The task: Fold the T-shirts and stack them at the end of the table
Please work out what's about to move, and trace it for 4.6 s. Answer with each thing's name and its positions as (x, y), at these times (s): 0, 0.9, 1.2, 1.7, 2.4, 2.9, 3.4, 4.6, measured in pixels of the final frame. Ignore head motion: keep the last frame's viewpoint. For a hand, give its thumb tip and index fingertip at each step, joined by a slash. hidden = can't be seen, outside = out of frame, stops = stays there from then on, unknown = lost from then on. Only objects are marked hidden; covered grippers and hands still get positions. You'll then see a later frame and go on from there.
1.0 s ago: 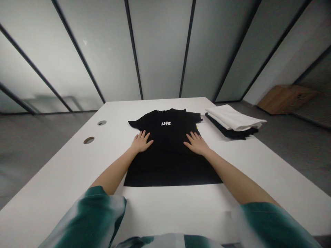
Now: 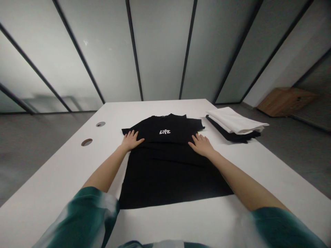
left hand: (143, 139)/(137, 132) (155, 150)/(153, 152) (142, 131)/(142, 130) (132, 131)/(131, 133) (153, 140)/(151, 135) (153, 141)/(151, 135) (152, 140)/(151, 136) (126, 144)/(125, 142)
right hand: (188, 143)/(192, 136) (187, 152)/(187, 155) (198, 132)/(195, 132) (201, 129)/(203, 128) (200, 123)/(196, 118) (175, 134)/(171, 128) (178, 136)/(177, 133) (198, 132)/(196, 134)

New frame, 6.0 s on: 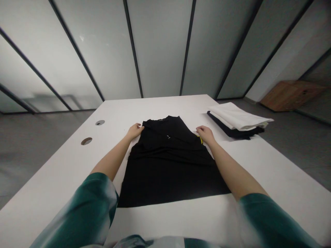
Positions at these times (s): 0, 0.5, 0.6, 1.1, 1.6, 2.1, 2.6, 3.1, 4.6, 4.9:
black printed T-shirt: (169, 153) (168, 154) (168, 154) (168, 155) (168, 155) (168, 142) stops
left hand: (143, 126)/(141, 125) (143, 124)/(145, 122) (144, 123)/(146, 123) (144, 119)/(144, 119) (147, 124)/(147, 123) (149, 117)/(145, 110) (144, 136)/(141, 133) (142, 137)/(142, 134) (135, 172)/(139, 160) (134, 174)/(132, 177)
right hand: (197, 130)/(195, 130) (186, 125)/(185, 122) (185, 125)/(185, 124) (183, 124)/(184, 121) (180, 119)/(179, 122) (181, 117)/(184, 110) (192, 138)/(195, 132) (194, 138)/(195, 133) (210, 169)/(204, 156) (217, 170)/(213, 168)

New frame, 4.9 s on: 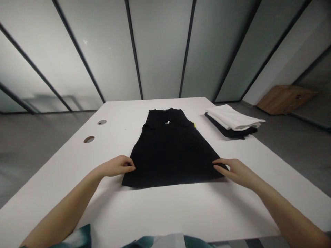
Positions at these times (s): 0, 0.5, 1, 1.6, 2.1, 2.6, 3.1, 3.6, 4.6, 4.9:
black printed T-shirt: (170, 141) (171, 147) (170, 144) (170, 144) (170, 144) (170, 144) (171, 144) (167, 129) stops
left hand: (135, 169)/(133, 173) (104, 110)/(123, 119) (143, 136)/(140, 131) (145, 144)/(137, 144) (156, 152)/(149, 141) (150, 140)/(144, 135) (153, 134)/(151, 128) (150, 125)/(144, 124) (146, 134)/(141, 133) (140, 133)/(136, 131)
right hand: (213, 166)/(210, 165) (264, 108)/(245, 118) (194, 135)/(194, 131) (192, 137)/(196, 136) (189, 136)/(194, 131) (189, 133)/(191, 127) (192, 133)/(190, 130) (184, 123)/(188, 118) (199, 133)/(196, 134) (201, 133)/(199, 134)

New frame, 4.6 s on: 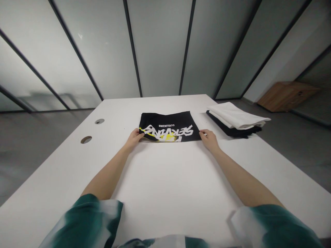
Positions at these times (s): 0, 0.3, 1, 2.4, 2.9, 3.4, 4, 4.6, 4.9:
black printed T-shirt: (168, 127) (168, 127) (168, 128) (173, 140) (172, 141) (172, 141) (170, 113) (166, 117) (170, 99)
left hand: (146, 134)/(141, 133) (140, 133)/(135, 131) (133, 137)/(133, 133) (170, 149)/(170, 149) (169, 125)/(163, 123) (167, 123)/(166, 123) (146, 91)/(143, 89) (147, 95)/(145, 93) (141, 94)/(141, 96)
right hand: (200, 133)/(198, 133) (203, 132)/(201, 133) (202, 136)/(201, 133) (210, 124)/(213, 121) (196, 143)/(199, 148) (193, 141)/(195, 143) (205, 98)/(209, 99) (190, 104)/(191, 100) (199, 99)/(200, 94)

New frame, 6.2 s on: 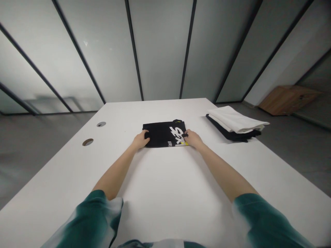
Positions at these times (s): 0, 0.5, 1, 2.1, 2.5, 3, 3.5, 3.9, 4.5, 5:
black printed T-shirt: (165, 134) (166, 147) (167, 148) (168, 144) stops
left hand: (149, 139)/(148, 132) (148, 136)/(147, 132) (147, 146)/(149, 144) (151, 146)/(149, 142) (148, 146)/(144, 138) (145, 158)/(147, 154) (138, 150)/(135, 150) (145, 135)/(145, 131) (150, 136)/(149, 129) (153, 145)/(150, 137)
right hand: (186, 138)/(184, 134) (190, 135)/(189, 132) (190, 144)/(187, 143) (189, 139)/(188, 137) (188, 140)/(187, 138) (188, 141)/(186, 138) (188, 141)/(186, 138) (188, 141)/(187, 139) (186, 141)/(185, 136) (185, 143)/(187, 137)

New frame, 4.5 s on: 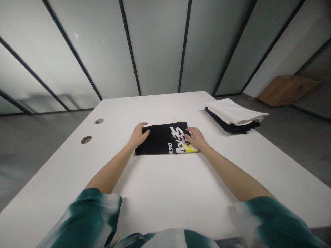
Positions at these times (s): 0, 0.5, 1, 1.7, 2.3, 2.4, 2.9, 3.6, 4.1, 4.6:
black printed T-shirt: (165, 138) (166, 139) (166, 139) (166, 139) (170, 135) (172, 131) (165, 131) (160, 132) (160, 132) (162, 134)
left hand: (148, 131)/(147, 124) (151, 140)/(149, 133) (151, 139)/(148, 133) (151, 140)/(149, 134) (171, 141)/(172, 137) (175, 138)/(176, 135) (151, 119)/(159, 125) (154, 128)/(152, 123) (151, 131)/(152, 129) (154, 133)/(154, 133)
right hand: (185, 135)/(184, 131) (183, 137)/(185, 131) (185, 136)/(186, 130) (183, 136)/(184, 130) (188, 125)/(187, 121) (189, 122)/(188, 117) (166, 118)/(166, 113) (160, 127)/(158, 126) (170, 135)/(171, 131) (169, 137)/(169, 132)

